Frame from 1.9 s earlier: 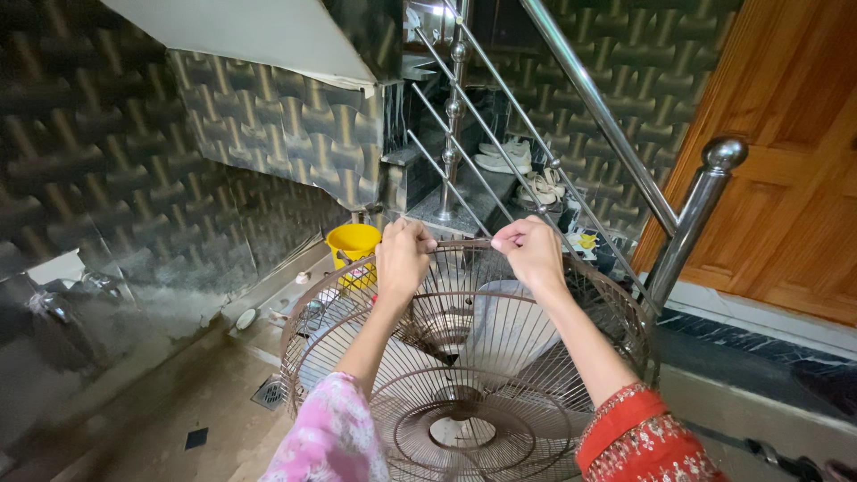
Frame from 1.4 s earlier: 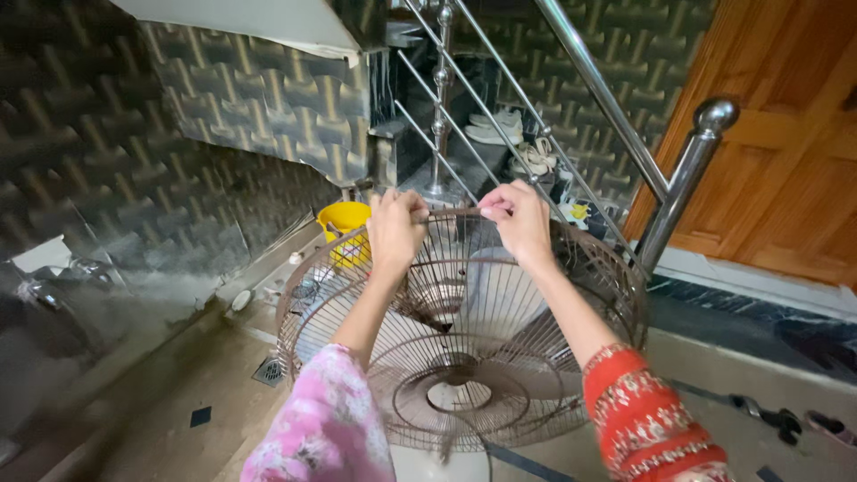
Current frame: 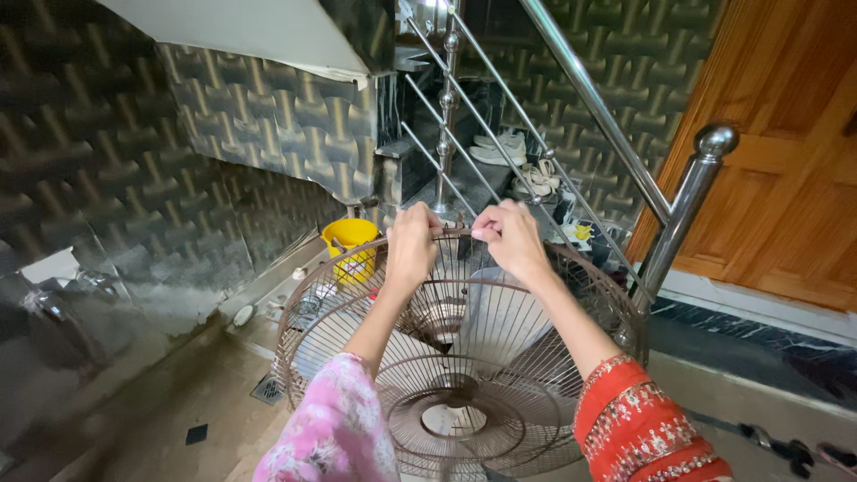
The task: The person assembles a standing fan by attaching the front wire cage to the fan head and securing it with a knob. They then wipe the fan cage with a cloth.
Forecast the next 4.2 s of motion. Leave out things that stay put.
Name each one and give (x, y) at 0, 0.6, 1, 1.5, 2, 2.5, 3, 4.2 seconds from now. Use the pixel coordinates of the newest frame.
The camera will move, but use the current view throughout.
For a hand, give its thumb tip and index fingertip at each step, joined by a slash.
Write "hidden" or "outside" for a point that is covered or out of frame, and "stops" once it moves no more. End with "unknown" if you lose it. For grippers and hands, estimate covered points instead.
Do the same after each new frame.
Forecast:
left hand: (430, 234)/(431, 225) (425, 236)/(430, 225) (425, 233)/(427, 224) (418, 238)/(422, 224) (409, 234)/(411, 223) (409, 235)/(422, 224) (456, 225)/(461, 204) (443, 242)/(477, 217)
right hand: (479, 235)/(480, 231) (478, 231)/(478, 231) (481, 223)/(474, 218) (526, 242)/(515, 231) (509, 230)/(502, 224) (506, 234)/(508, 231) (504, 229)/(506, 227) (547, 248)/(561, 231)

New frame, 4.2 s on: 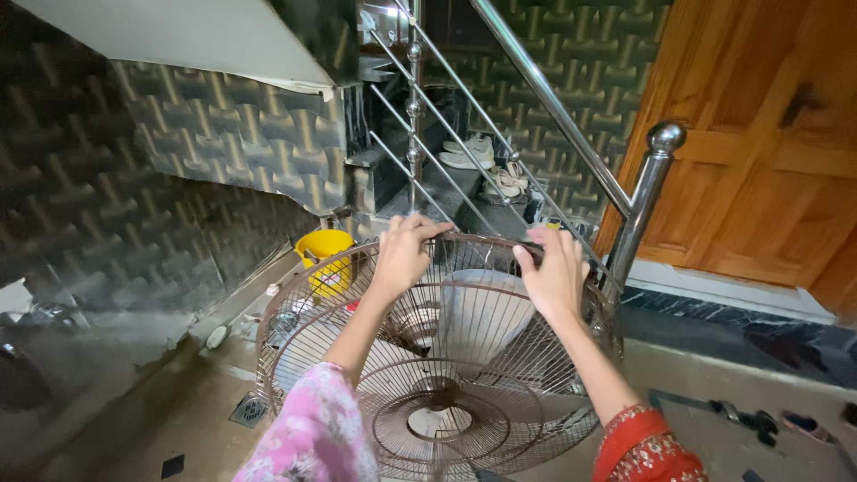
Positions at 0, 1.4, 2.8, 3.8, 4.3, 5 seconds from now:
round brown wire front fan cage: (435, 368) (441, 366) (456, 392) (441, 411) (450, 435) outside
left hand: (417, 252)/(449, 226) (497, 290)/(487, 247) (454, 290)/(418, 256) (383, 316)/(378, 319) (350, 361)/(344, 364) outside
right hand: (518, 253)/(531, 236) (544, 283)/(565, 261) (472, 309)/(485, 307) (509, 299)/(506, 292) (498, 383)/(504, 350) outside/(401, 478)

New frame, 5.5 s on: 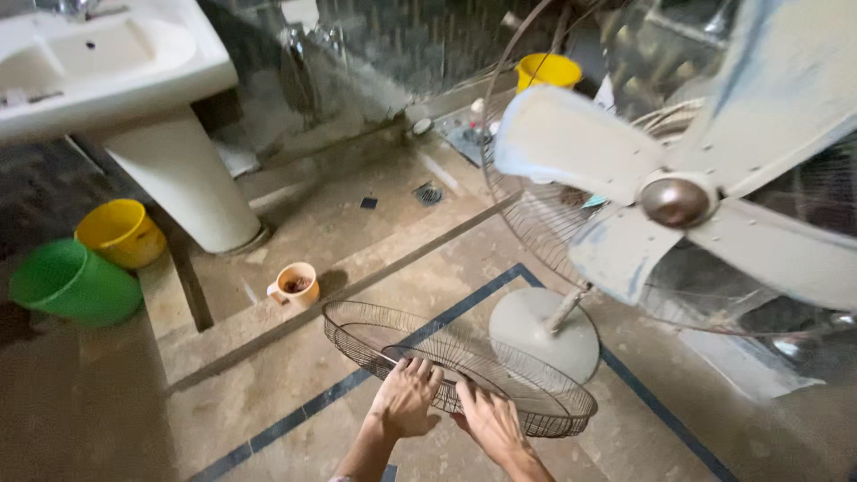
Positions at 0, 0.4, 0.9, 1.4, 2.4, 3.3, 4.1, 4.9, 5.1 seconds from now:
round brown wire front fan cage: (458, 371) (436, 399) (422, 389) (433, 389) (424, 387) (408, 375) (414, 382) (538, 409) (593, 395)
left hand: (436, 416)/(432, 369) (418, 470)/(399, 444) outside outside/(379, 472) outside (365, 456)/(329, 451) (424, 343)/(429, 340) (584, 300)/(573, 285) (647, 268)/(627, 263)
right hand: (459, 415)/(463, 383) (439, 476)/(433, 457) outside outside outside (481, 435)/(468, 433) (454, 337)/(450, 332) (627, 309)/(617, 303) (707, 284)/(696, 279)

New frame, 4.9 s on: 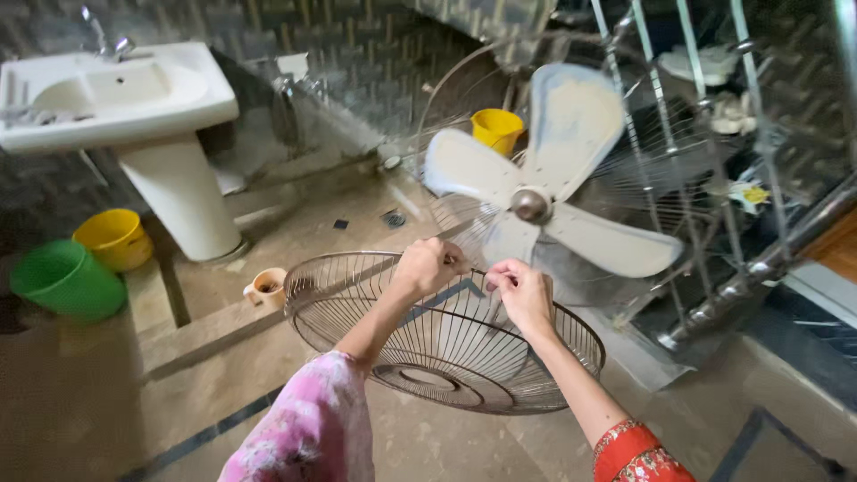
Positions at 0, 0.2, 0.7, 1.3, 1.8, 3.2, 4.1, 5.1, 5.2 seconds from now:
round brown wire front fan cage: (442, 337) (470, 323) (514, 280) (531, 223) (538, 215) (538, 210) stops
left hand: (467, 268)/(463, 261) (497, 248)/(489, 246) (551, 178)/(540, 171) (567, 122)/(563, 115) (581, 106)/(584, 93) (581, 102)/(582, 96) (577, 104)/(578, 99) stops
right hand: (494, 276)/(489, 273) (526, 255)/(522, 253) (580, 182)/(578, 180) (599, 128)/(601, 128) (609, 115)/(618, 116) (623, 123)/(631, 104) (623, 123)/(632, 112) (608, 103)/(614, 93) (612, 106)/(615, 94)

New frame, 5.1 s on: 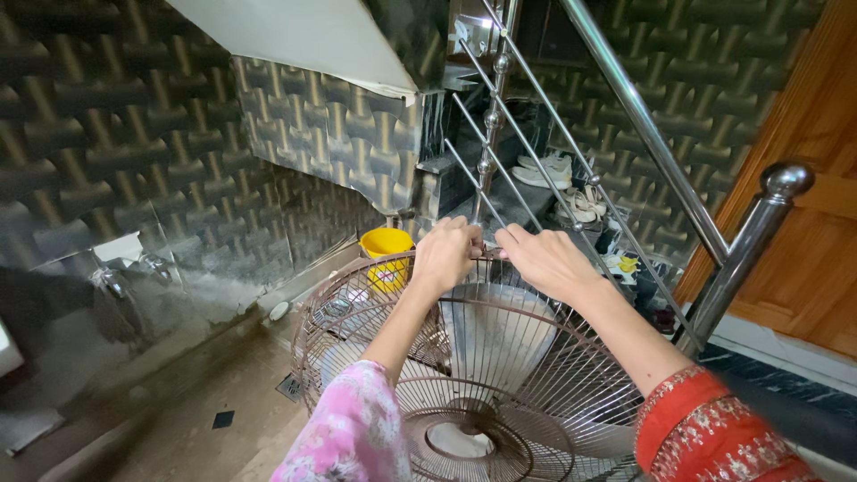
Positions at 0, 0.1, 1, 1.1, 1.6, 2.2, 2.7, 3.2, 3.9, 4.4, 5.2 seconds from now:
left hand: (474, 253)/(472, 250) (470, 255)/(473, 247) (465, 253)/(470, 250) (468, 251)/(471, 248) (469, 251)/(470, 248) (469, 251)/(468, 249) (466, 250)/(468, 247) (466, 250)/(469, 247) (464, 251)/(467, 247) (468, 251)/(469, 249) (457, 257)/(470, 243)
right hand: (508, 254)/(510, 243) (512, 256)/(512, 244) (520, 267)/(523, 247) (527, 271)/(528, 259) (525, 274)/(522, 259) (563, 272)/(543, 261) (590, 310)/(593, 267) (630, 306)/(604, 286) (550, 302)/(557, 265) (561, 297)/(552, 263) (533, 271)/(527, 257)

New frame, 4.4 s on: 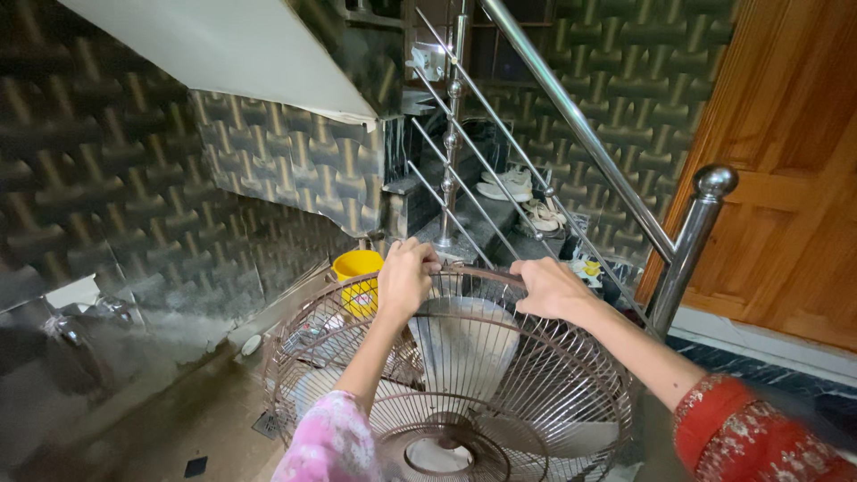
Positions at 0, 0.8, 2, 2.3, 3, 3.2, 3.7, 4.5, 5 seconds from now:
round brown wire front fan cage: (446, 398) (438, 400) (434, 406) (438, 395) (435, 383) (443, 383) (444, 381) (436, 383) (429, 380)
left hand: (433, 266)/(433, 264) (421, 272)/(433, 259) (458, 277)/(455, 268) (463, 275)/(455, 265) (546, 359)/(520, 326) (550, 357)/(525, 320) (548, 353)/(521, 324) (550, 348)/(521, 320) (547, 343)/(518, 313)
right hand: (524, 306)/(514, 273) (495, 282)/(488, 268) (524, 295)/(522, 277) (565, 311)/(569, 291) (557, 298)/(547, 284) (564, 295)/(544, 280) (556, 299)/(546, 286) (582, 336)/(568, 299) (608, 361)/(583, 316)

